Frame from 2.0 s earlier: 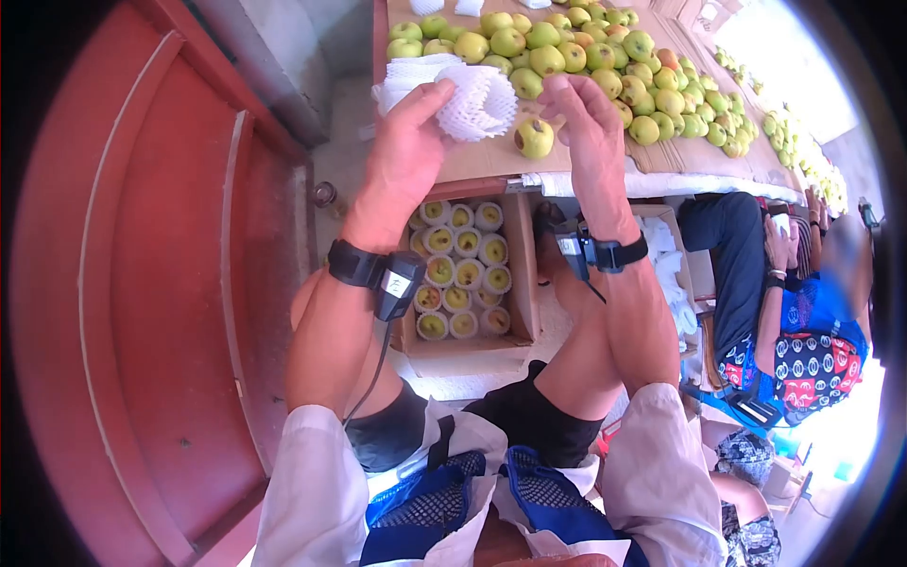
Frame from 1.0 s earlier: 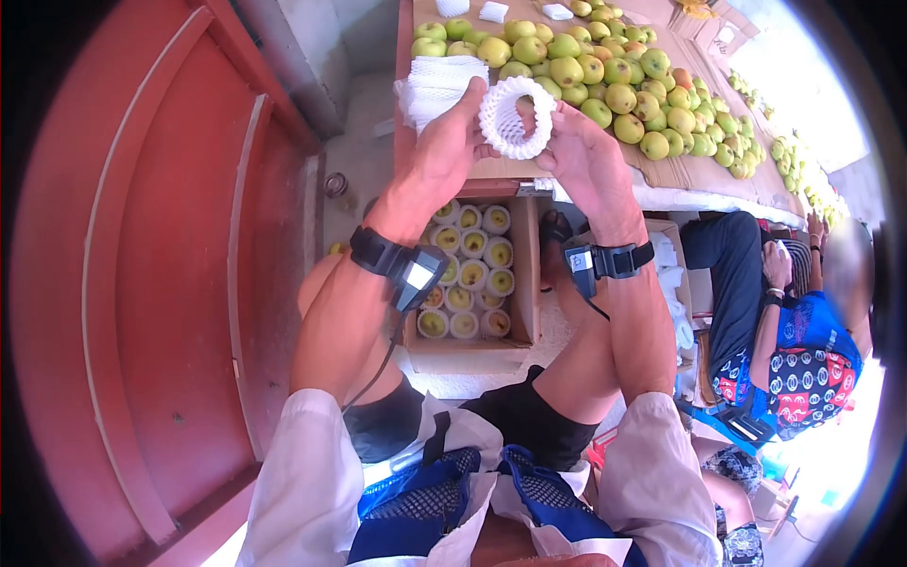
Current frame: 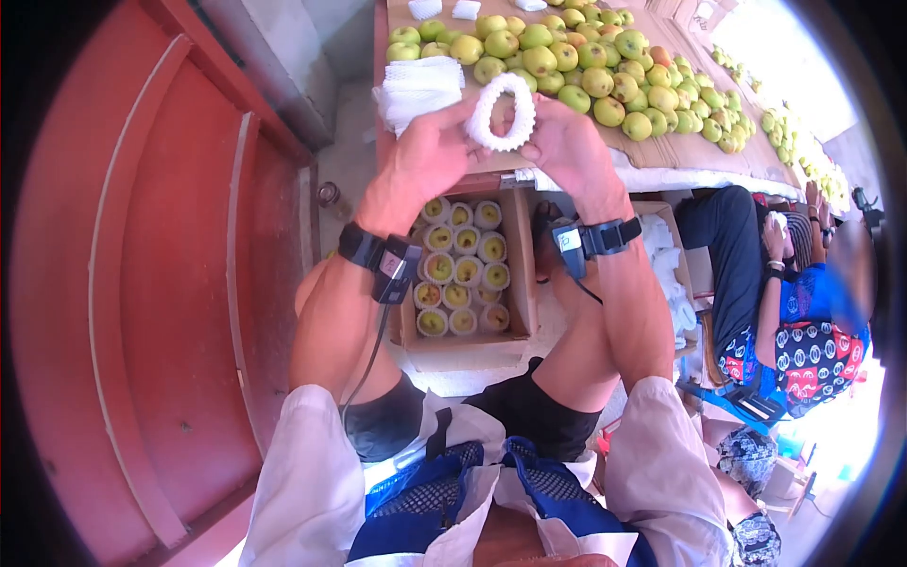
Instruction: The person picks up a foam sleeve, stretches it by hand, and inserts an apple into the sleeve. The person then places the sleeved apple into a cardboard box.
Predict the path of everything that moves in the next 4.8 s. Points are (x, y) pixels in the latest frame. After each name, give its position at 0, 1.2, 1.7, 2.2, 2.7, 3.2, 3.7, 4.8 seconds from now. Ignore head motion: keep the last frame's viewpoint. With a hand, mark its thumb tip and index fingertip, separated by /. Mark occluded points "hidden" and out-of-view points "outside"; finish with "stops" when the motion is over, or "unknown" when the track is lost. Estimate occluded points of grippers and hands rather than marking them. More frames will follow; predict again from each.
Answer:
white foam net sleeve: (502, 113) (527, 129) (528, 137) (532, 131) (536, 132) (539, 130) (548, 133) (483, 142)
yellow-green apple with dark spot: (525, 126) (525, 126) (532, 130) (536, 127) (538, 129) (542, 130) (552, 132) (479, 134)
left hand: (471, 98)/(480, 83) (506, 102)/(507, 109) (506, 109)/(497, 115) (507, 112)/(509, 116) (508, 118)/(515, 115) (512, 123)/(527, 119) (516, 130)/(528, 127) (444, 93)/(471, 99)
right hand: (536, 98)/(523, 100) (547, 112)/(544, 116) (552, 115)/(549, 127) (559, 107)/(555, 116) (562, 105)/(555, 108) (578, 106)/(566, 106) (595, 110)/(569, 103) (519, 108)/(511, 111)

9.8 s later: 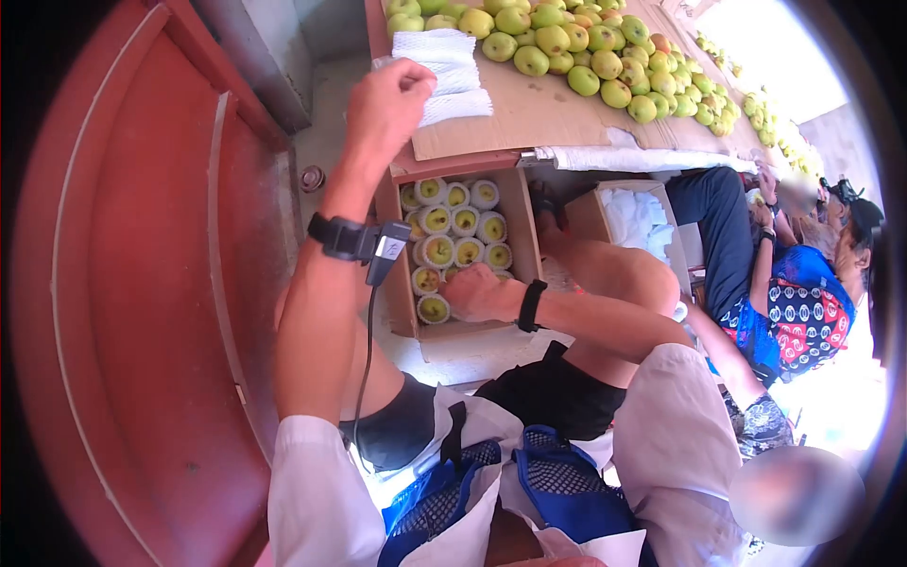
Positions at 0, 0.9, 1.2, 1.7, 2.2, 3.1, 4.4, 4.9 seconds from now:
white foam net sleeve: (456, 106) (493, 98) (509, 80) (528, 91) (538, 90) (517, 95) (518, 101) (523, 114)
left hand: (432, 84)/(426, 75) (483, 88)/(473, 87) (496, 87)/(492, 83) (509, 98)/(517, 87) (560, 109)/(542, 80) (505, 82)/(508, 70) (494, 93)/(506, 83) (511, 112)/(510, 108)
right hand: (460, 305)/(460, 298) (515, 138)/(507, 136) (563, 97)/(534, 105) (568, 106)/(539, 106) (540, 93)/(538, 90) (557, 91)/(538, 90) (561, 94)/(531, 91) (564, 95)/(534, 92)

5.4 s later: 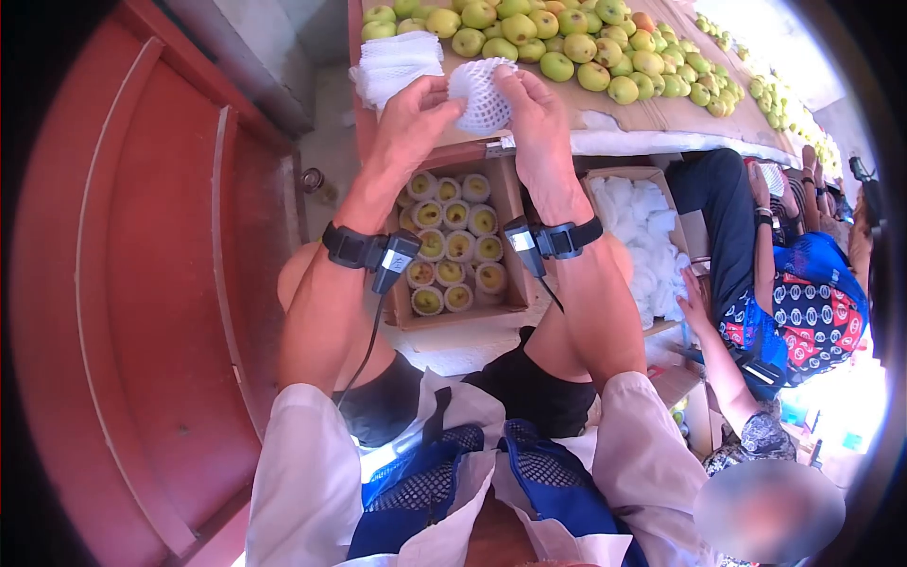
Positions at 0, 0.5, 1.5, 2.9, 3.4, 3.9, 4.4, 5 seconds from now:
white foam net sleeve: (482, 96) (421, 78) (454, 90) (462, 78) (432, 64) (433, 63) (439, 70) (441, 75)
left hand: (462, 100)/(460, 88) (409, 72)/(423, 52) (421, 89)/(429, 62) (430, 79)/(442, 73) (395, 66)/(411, 53) (398, 68)/(414, 58) (419, 81)/(426, 69) (438, 94)/(433, 71)
right hand: (506, 69)/(485, 79) (486, 75)/(473, 71) (479, 90)/(484, 78) (500, 67)/(485, 72) (479, 99)/(474, 82) (469, 103)/(472, 84) (466, 107)/(471, 86) (462, 109)/(465, 91)

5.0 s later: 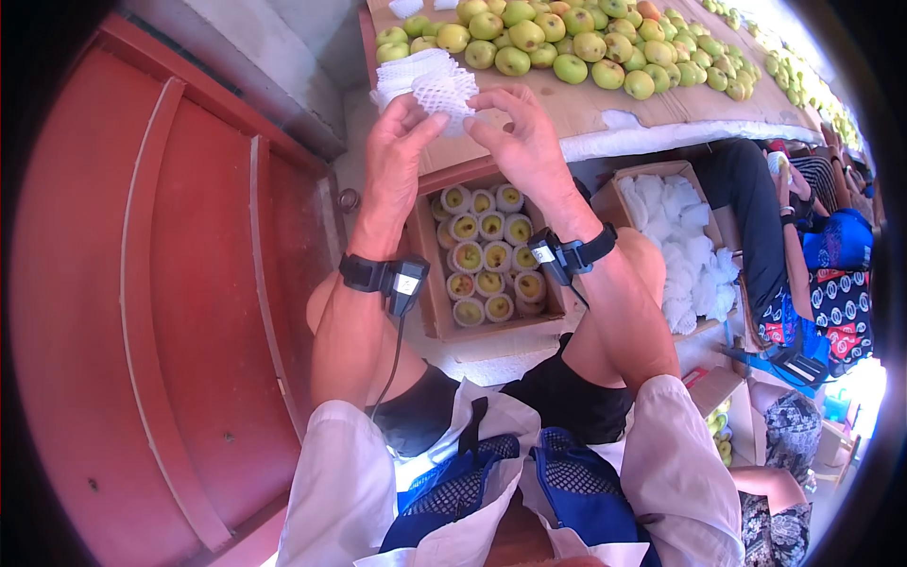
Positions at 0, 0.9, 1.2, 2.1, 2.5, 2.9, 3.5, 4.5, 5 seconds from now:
white foam net sleeve: (445, 96) (474, 121) (470, 129) (464, 131) (421, 110) (386, 96) (372, 91) (373, 99) (376, 101)
green apple: (526, 35) (526, 35) (526, 35) (526, 35) (526, 35) (526, 35) (522, 35) (483, 117) (470, 119)
left hand: (443, 116)/(437, 93) (469, 152)/(461, 133) (467, 160)/(466, 143) (455, 141)/(461, 135) (409, 105)/(413, 107) (362, 96)/(371, 95) (354, 89)/(364, 89) (350, 95)/(360, 99) (357, 95)/(365, 97)
right hand: (469, 127)/(471, 109) (495, 102)/(483, 107) (486, 122)/(477, 125) (474, 131)/(464, 125) (458, 125)/(459, 117) (525, 71)/(536, 67) (510, 43)/(539, 23) (479, 137)/(479, 96) (470, 140)/(476, 97)

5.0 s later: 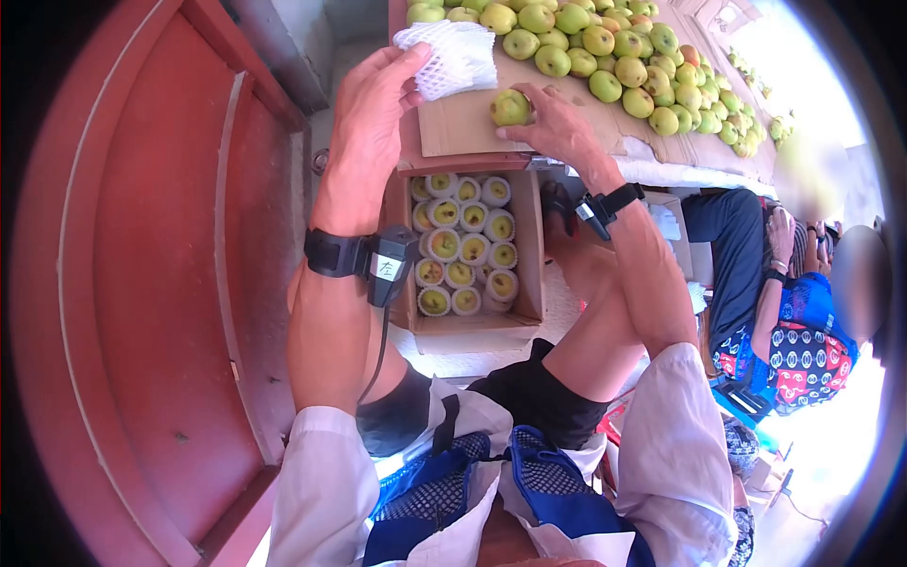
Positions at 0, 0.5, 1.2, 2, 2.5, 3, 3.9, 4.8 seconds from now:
white foam net sleeve: (444, 60) (439, 64) (445, 64) (468, 54) (509, 71) (542, 61) (509, 97) (523, 125)
left hand: (426, 46)/(429, 52) (422, 49)/(430, 52) (428, 51)/(435, 55) (436, 44)/(450, 38) (504, 96)/(481, 88) (488, 62)/(482, 47) (469, 86)/(478, 64) (508, 73)/(526, 73)
right hand: (504, 131)/(519, 88) (504, 133)/(520, 94) (506, 130)/(514, 89) (537, 64)/(527, 52) (541, 60)/(520, 73) (578, 63)/(563, 50) (538, 77)/(521, 76) (547, 90)/(525, 89)

